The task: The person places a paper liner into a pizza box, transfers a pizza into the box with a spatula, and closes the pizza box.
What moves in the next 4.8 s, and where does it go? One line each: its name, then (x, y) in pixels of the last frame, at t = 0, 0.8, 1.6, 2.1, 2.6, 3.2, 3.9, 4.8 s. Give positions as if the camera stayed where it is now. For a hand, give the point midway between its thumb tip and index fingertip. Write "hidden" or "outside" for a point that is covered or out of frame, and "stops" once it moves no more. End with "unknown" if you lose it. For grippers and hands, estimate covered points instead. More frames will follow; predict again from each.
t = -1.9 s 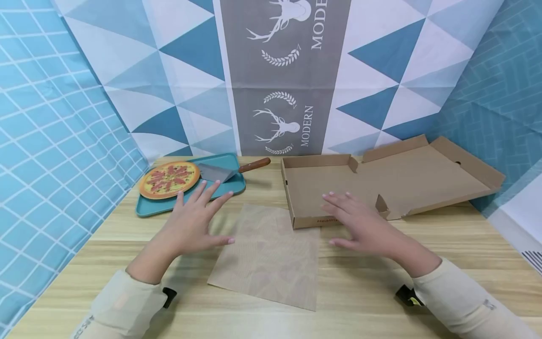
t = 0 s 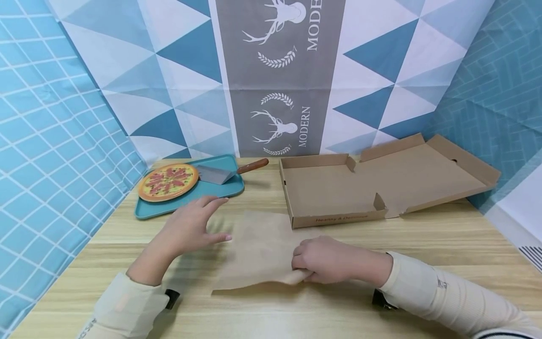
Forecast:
brown paper liner: (266, 249) (267, 247) (278, 239) (280, 228) (288, 208) (290, 183) (288, 188) (286, 193)
left hand: (223, 219) (221, 218) (221, 217) (219, 216) (227, 214) (236, 197) (236, 178) (241, 188)
right hand: (299, 279) (304, 260) (319, 239) (324, 222) (333, 202) (334, 177) (323, 178) (337, 170)

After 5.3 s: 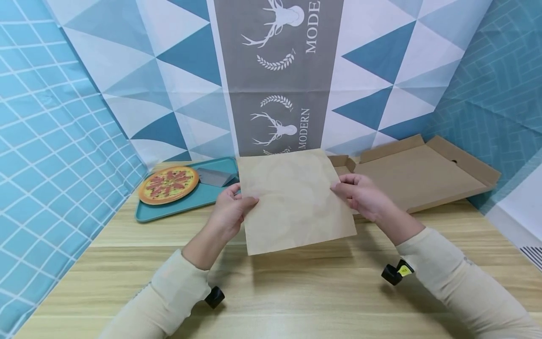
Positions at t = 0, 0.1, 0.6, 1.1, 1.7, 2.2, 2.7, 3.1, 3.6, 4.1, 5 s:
brown paper liner: (294, 200) (296, 198) (312, 194) (323, 185) (337, 177) (340, 175) (338, 175) (337, 174) (334, 176) (329, 177) (325, 182)
left hand: (250, 192) (253, 193) (260, 193) (259, 188) (263, 191) (275, 195) (284, 202) (286, 205) stops
right hand: (327, 186) (332, 186) (346, 178) (358, 173) (371, 169) (374, 168) unknown

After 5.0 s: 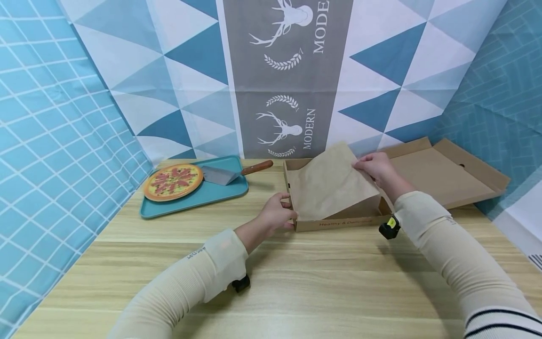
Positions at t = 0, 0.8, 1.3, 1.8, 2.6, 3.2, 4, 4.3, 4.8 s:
brown paper liner: (330, 184) (329, 190) (330, 193) (329, 194) (324, 195) stops
left hand: (290, 206) (290, 206) (290, 206) (290, 206) (290, 204) (288, 201) (274, 197) (266, 198) (256, 202)
right hand: (352, 165) (358, 178) (358, 185) (358, 186) (345, 185) (333, 182) (308, 181) (301, 182) (289, 181)

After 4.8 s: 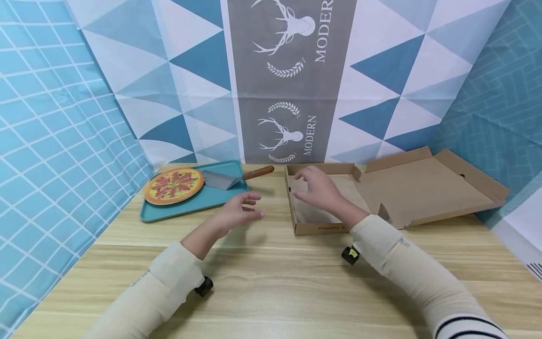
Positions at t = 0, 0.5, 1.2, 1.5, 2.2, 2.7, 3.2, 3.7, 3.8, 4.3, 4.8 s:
metal spatula with wooden handle: (236, 180) (236, 180) (236, 180) (236, 179) (240, 179) (250, 181) (249, 184) (249, 184) (249, 185) (247, 191) (228, 190)
left hand: (257, 206) (255, 213) (258, 216) (258, 215) (256, 215) (254, 214) (253, 194) (259, 180) (260, 182) (260, 187) (264, 194)
right hand: (291, 186) (274, 177) (258, 169) (256, 170) (261, 164) (272, 164) (275, 167) (275, 171) (276, 172) (280, 180) (271, 192)

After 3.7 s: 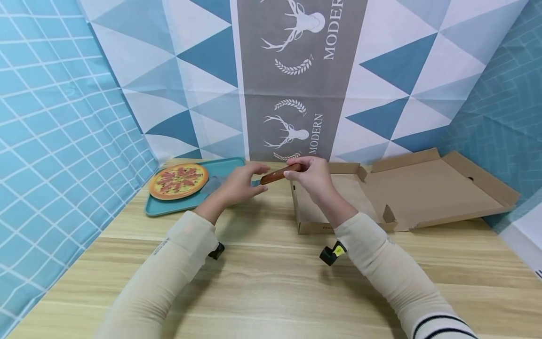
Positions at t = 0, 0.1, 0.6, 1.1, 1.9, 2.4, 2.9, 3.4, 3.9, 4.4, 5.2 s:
metal spatula with wooden handle: (255, 182) (255, 183) (252, 189) (234, 188) (232, 187) (240, 191) (247, 188) (249, 187) (248, 189) stops
left hand: (264, 178) (266, 180) (266, 185) (269, 192) (263, 192) (249, 191) (223, 188) (197, 185) (172, 187) (154, 194) (140, 204)
right hand: (281, 169) (281, 170) (286, 178) (277, 190) (268, 197) (267, 194) (272, 193) (274, 192) (273, 194) (274, 189) (272, 187)

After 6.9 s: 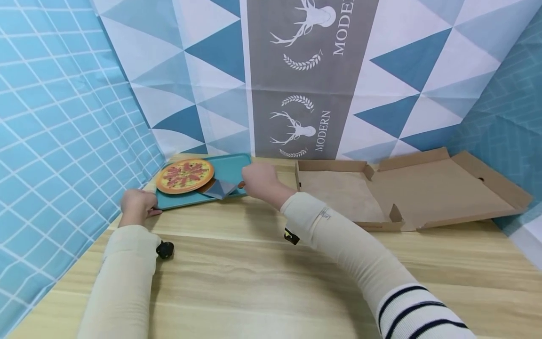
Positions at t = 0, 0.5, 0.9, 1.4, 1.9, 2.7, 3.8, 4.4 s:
metal spatula with wooden handle: (230, 189) (221, 189) (218, 189) (212, 186) (213, 187) (223, 188) (234, 185) (251, 184)
round toy pizza: (185, 175) (186, 174) (185, 174) (183, 171) (182, 169) (191, 174) (200, 171) (213, 171)
left hand: (144, 204) (145, 204) (146, 205) (146, 204) (141, 204) (147, 204) (147, 200) (158, 192)
right hand: (242, 188) (231, 194) (226, 191) (222, 193) (226, 198) (237, 197) (252, 192) (271, 190)

